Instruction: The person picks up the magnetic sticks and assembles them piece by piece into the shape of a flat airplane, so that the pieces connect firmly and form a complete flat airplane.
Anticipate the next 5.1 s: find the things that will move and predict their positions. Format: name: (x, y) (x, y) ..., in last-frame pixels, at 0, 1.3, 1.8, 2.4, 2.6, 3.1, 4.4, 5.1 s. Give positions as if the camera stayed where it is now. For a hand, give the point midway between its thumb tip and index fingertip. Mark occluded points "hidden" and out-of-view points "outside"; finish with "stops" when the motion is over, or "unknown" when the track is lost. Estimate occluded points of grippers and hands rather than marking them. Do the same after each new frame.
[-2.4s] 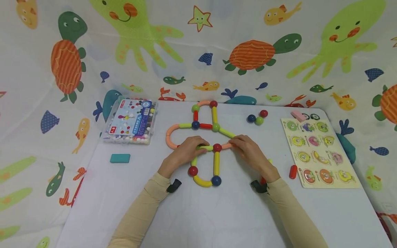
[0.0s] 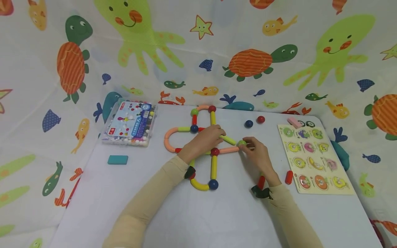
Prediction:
left hand: (221, 140) (229, 141) (227, 150) (225, 151) (224, 151) (225, 150) (221, 145) (188, 145)
right hand: (239, 143) (237, 143) (237, 143) (237, 143) (237, 144) (237, 144) (239, 144) (265, 141)

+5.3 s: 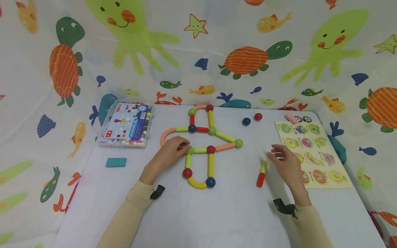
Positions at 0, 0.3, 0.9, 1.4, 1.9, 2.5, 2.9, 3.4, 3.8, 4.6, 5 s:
short green magnetic stick: (264, 167) (264, 167) (268, 163) (269, 144) (252, 139) (248, 142) stops
short red magnetic stick: (261, 180) (261, 180) (264, 176) (265, 176) (265, 176) (265, 176) (265, 176) (265, 176) (265, 173) (248, 148) (246, 148)
right hand: (267, 150) (261, 170) (267, 169) (267, 146) (250, 140) (246, 143) (251, 138) (259, 166) (257, 175) (244, 149) (242, 149)

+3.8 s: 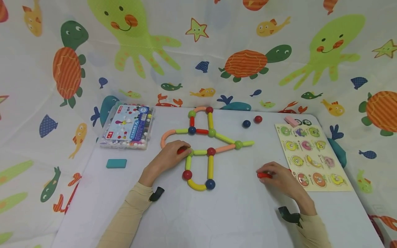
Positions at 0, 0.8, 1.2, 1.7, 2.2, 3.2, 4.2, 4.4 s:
short red magnetic stick: (264, 175) (248, 150) (246, 150) stops
blue magnetic ball: (246, 124) (246, 124) (246, 124) (246, 124) (246, 124) (246, 124) (259, 141) (257, 143)
right hand: (256, 178) (244, 151) (242, 151) (239, 151) (241, 149) (242, 123) (256, 139) (254, 142)

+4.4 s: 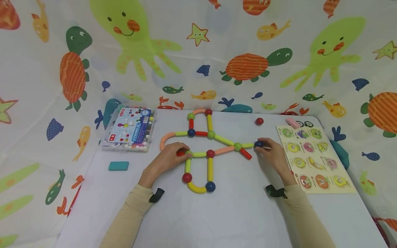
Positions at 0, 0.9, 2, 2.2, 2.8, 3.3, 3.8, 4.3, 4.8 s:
red magnetic ball: (259, 121) (259, 121) (259, 121) (260, 122) (269, 130) (258, 158) stops
left hand: (187, 154) (187, 154) (186, 155) (186, 155) (187, 154) (187, 154) (187, 154) (225, 148) (248, 157)
right hand: (255, 144) (255, 141) (254, 120) (255, 121) (266, 129) (255, 158) stops

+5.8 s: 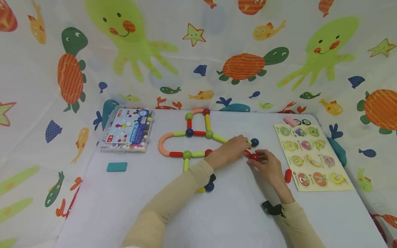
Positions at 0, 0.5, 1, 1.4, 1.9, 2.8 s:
short red magnetic stick: (288, 176) (288, 176) (289, 172) (279, 151) (257, 149) (254, 150)
left hand: (245, 153) (197, 143) (181, 148) stops
right hand: (250, 156) (287, 161) (285, 175) (276, 149) (256, 145) (253, 147)

